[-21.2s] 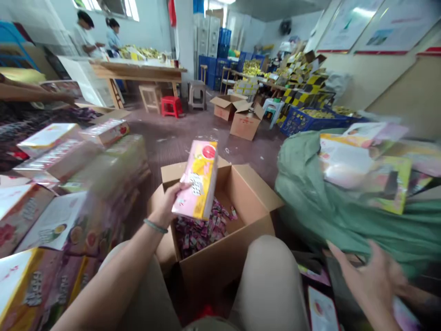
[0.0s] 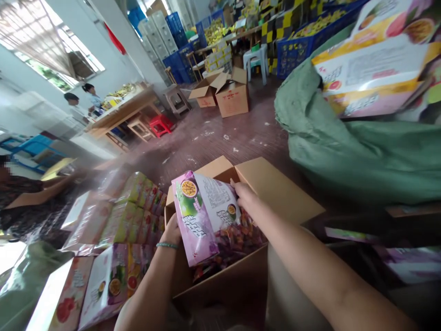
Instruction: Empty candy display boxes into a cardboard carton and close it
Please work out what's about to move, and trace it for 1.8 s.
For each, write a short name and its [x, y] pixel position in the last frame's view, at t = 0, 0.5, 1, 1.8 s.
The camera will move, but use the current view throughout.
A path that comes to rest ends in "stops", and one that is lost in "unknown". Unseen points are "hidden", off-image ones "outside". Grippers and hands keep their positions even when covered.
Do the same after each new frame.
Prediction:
purple passion fruit candy box: hidden hidden [192, 216] [188, 202]

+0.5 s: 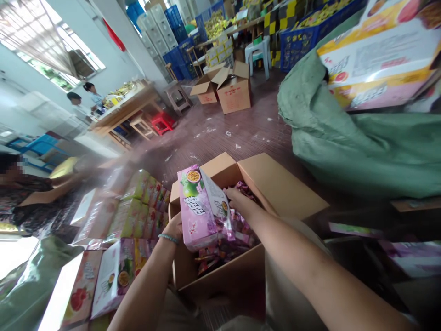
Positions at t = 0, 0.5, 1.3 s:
purple passion fruit candy box: hidden [196, 212] [192, 198]

